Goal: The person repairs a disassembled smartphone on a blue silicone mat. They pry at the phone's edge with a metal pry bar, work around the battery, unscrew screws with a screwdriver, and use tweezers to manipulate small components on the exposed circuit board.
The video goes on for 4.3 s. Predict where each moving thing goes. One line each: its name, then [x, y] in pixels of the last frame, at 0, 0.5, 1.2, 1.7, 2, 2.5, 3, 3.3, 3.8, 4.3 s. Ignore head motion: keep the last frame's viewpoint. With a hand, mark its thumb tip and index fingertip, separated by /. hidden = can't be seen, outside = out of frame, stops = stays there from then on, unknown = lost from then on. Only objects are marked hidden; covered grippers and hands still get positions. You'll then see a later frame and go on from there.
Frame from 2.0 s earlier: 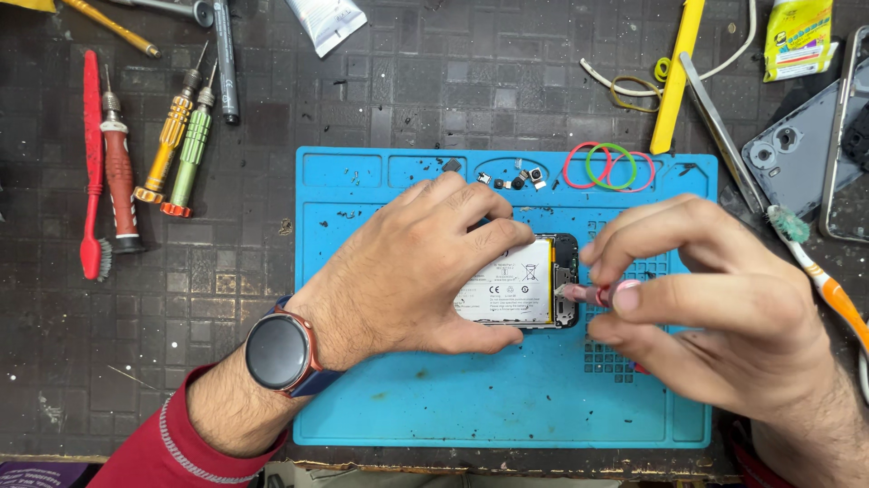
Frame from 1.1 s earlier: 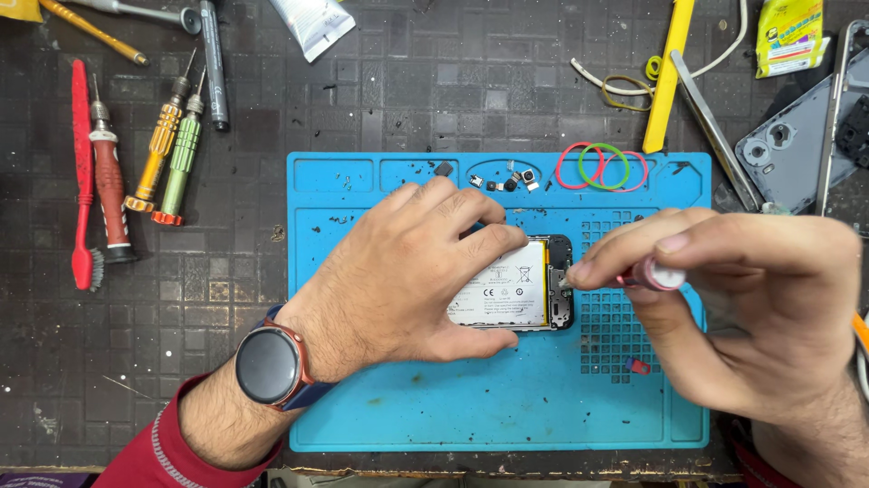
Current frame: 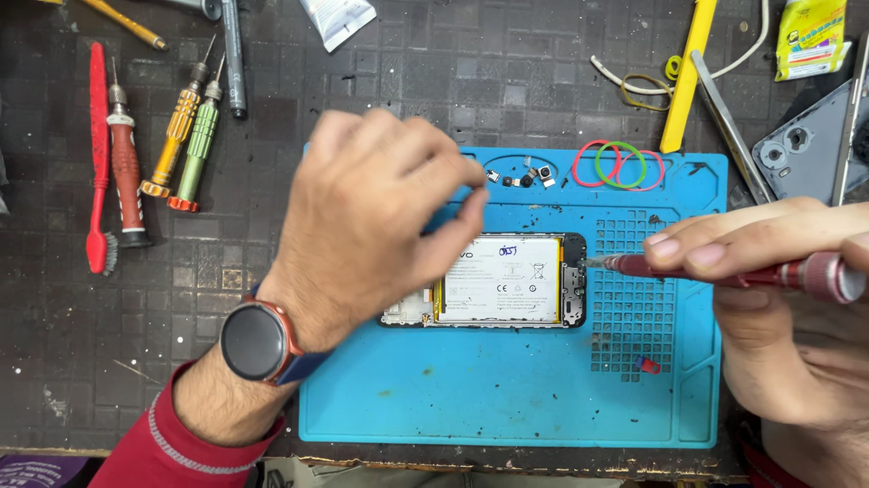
pink precision screwdriver: [720, 271] [730, 228] [691, 216] [620, 255] [635, 247] [681, 302] [684, 301] [661, 304] [652, 262] [623, 281]
left hand: [475, 198]/[464, 185] [428, 160]/[415, 160] [417, 171]/[411, 157] [458, 205]/[463, 146] [526, 327]/[536, 225] [516, 342]/[534, 233] [512, 340]/[533, 231] [509, 342]/[534, 234] [513, 341]/[538, 226] [513, 343]/[533, 223]
right hand: [726, 280]/[788, 240] [724, 228]/[767, 193] [673, 210]/[679, 164] [585, 320]/[593, 247] [616, 264]/[594, 249] [666, 250]/[602, 267] [677, 249]/[601, 266] [653, 261]/[593, 272] [594, 309]/[594, 214] [569, 329]/[577, 236]

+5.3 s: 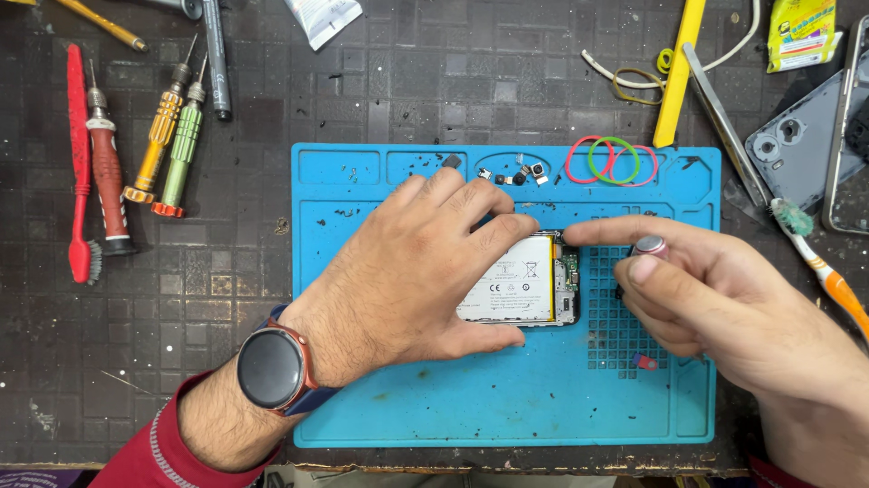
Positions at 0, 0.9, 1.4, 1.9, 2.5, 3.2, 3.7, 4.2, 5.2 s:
pink precision screwdriver: [649, 252] [628, 244] [651, 234] [702, 243] [762, 174] [706, 168] [746, 158] [665, 239] [658, 249]
black and silver speaker module: [621, 289] [619, 288] [618, 287] [636, 267] stops
left hand: [510, 344]/[528, 231] [508, 343]/[528, 231] [509, 344]/[529, 229] [509, 339]/[529, 229] [521, 319]/[502, 230] [294, 161]/[343, 156] [502, 238]/[492, 201] [457, 201]/[465, 166] [504, 261]/[493, 202]
right hand: [636, 267]/[589, 249] [622, 252]/[579, 250] [648, 247]/[602, 238] [699, 218]/[668, 206] [843, 165]/[804, 176] [748, 178]/[711, 134] [739, 178]/[722, 169] [662, 248]/[648, 221] [658, 263]/[642, 234]

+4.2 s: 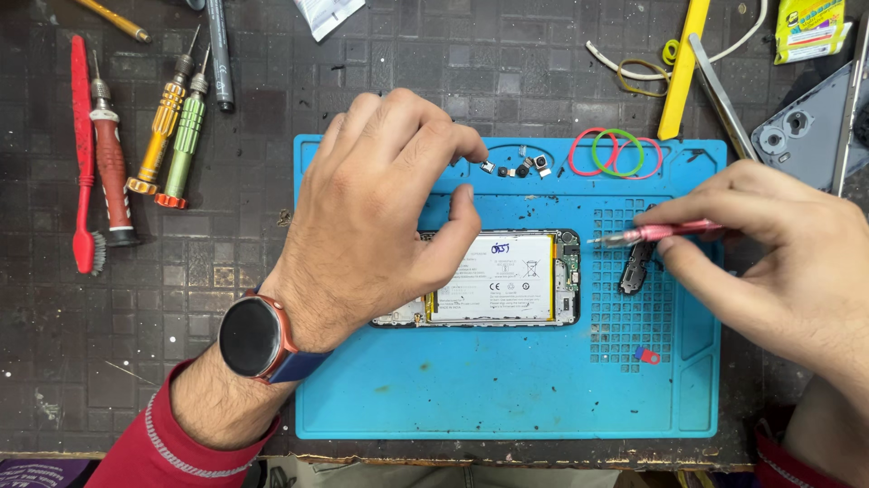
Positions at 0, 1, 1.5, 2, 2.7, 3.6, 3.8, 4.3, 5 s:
opened smartphone with white battery: [475, 278] [475, 278] [475, 278] [499, 286] [499, 285] [502, 284] [503, 286] [506, 284] [503, 296]
pink precision screwdriver: [668, 232] [662, 240] [654, 241] [645, 241] [640, 240] [681, 237] [696, 218] [723, 165] [808, 128]
left hand: [459, 193]/[466, 157] [506, 253]/[495, 193] [527, 308]/[530, 221] [557, 331]/[566, 234] [558, 327]/[567, 234] [545, 344]/[560, 227] [546, 341]/[572, 239] [548, 342]/[555, 223] [531, 343]/[543, 243]
right hand: [666, 241]/[652, 213] [662, 256]/[645, 228] [657, 258]/[646, 239] [653, 250]/[642, 234] [650, 249]/[638, 233] [654, 257]/[645, 253] [667, 243]/[654, 240] [708, 185]/[720, 166] [792, 153]/[822, 142]

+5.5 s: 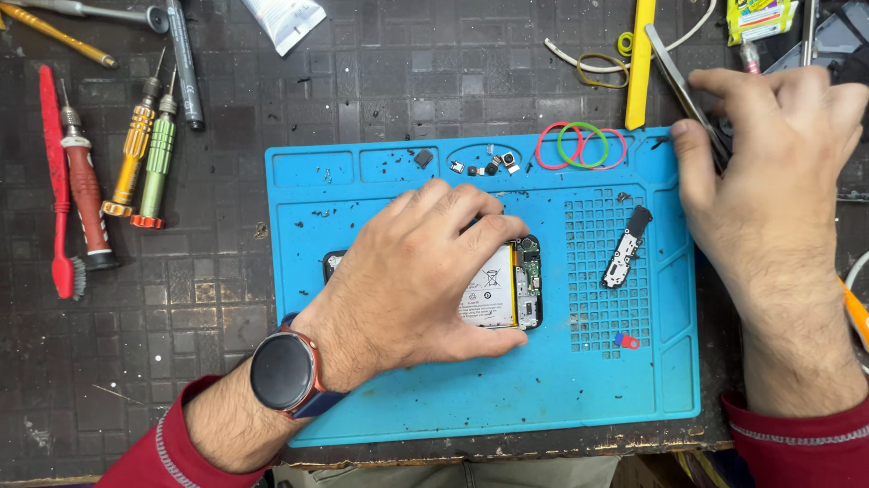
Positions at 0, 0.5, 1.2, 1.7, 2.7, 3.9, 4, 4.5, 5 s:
opened smartphone with white battery: [474, 286] [475, 290] [450, 259] [447, 259] [444, 256] [447, 263] [449, 264] [457, 264] [461, 265]
long metal tweezers: [686, 99] [802, 69] [667, 298] [649, 315] [637, 307] [651, 241] [655, 245] [647, 254] [614, 288]
left hand: [510, 336]/[514, 235] [510, 338]/[513, 234] [514, 293]/[476, 181] [515, 293]/[470, 179] [521, 294]/[471, 165] [516, 298]/[477, 176] [517, 298]/[479, 179] [512, 298]/[488, 189] [505, 296]/[489, 191]
right hand: [698, 134]/[713, 107] [800, 122]/[773, 129] [582, 277]/[643, 260] [566, 283]/[611, 271] [573, 295]/[621, 276] [620, 248]/[664, 215] [615, 253]/[652, 218] [574, 260]/[585, 233] [552, 268]/[548, 252]

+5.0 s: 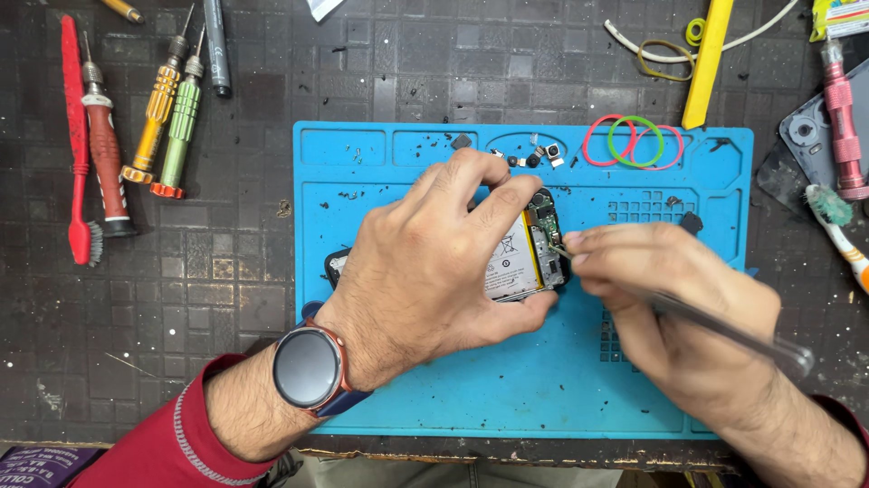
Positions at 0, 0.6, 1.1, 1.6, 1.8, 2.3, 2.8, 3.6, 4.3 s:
opened smartphone with white battery: [494, 263] [480, 254] [484, 256] [483, 258] [482, 253] [482, 249] [483, 249] [506, 301] [502, 304]
long metal tweezers: [686, 310] [722, 278] [722, 326] [721, 347] [723, 323] [722, 273] [719, 293] [743, 230] [744, 240]
left hand: [537, 299]/[532, 186] [550, 292]/[512, 165] [564, 296]/[516, 165] [567, 299]/[516, 168] [566, 294]/[511, 166] [567, 290]/[507, 162] [568, 287]/[509, 161] [556, 353]/[556, 233] [559, 361]/[562, 237]
right hand: [592, 274]/[591, 257] [636, 263]/[660, 236] [629, 283]/[698, 274] [613, 300]/[660, 284] [621, 280]/[682, 269] [639, 257]/[705, 242] [639, 267]/[706, 256] [669, 248]/[679, 213] [668, 256]/[678, 225]

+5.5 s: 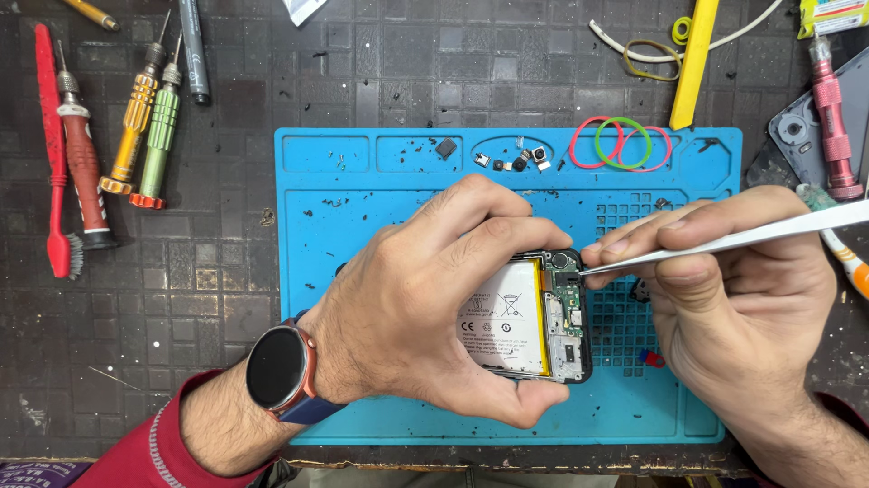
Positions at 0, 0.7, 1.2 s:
right hand: [686, 264]/[681, 245] [689, 245]/[688, 227] [678, 253]/[680, 227]

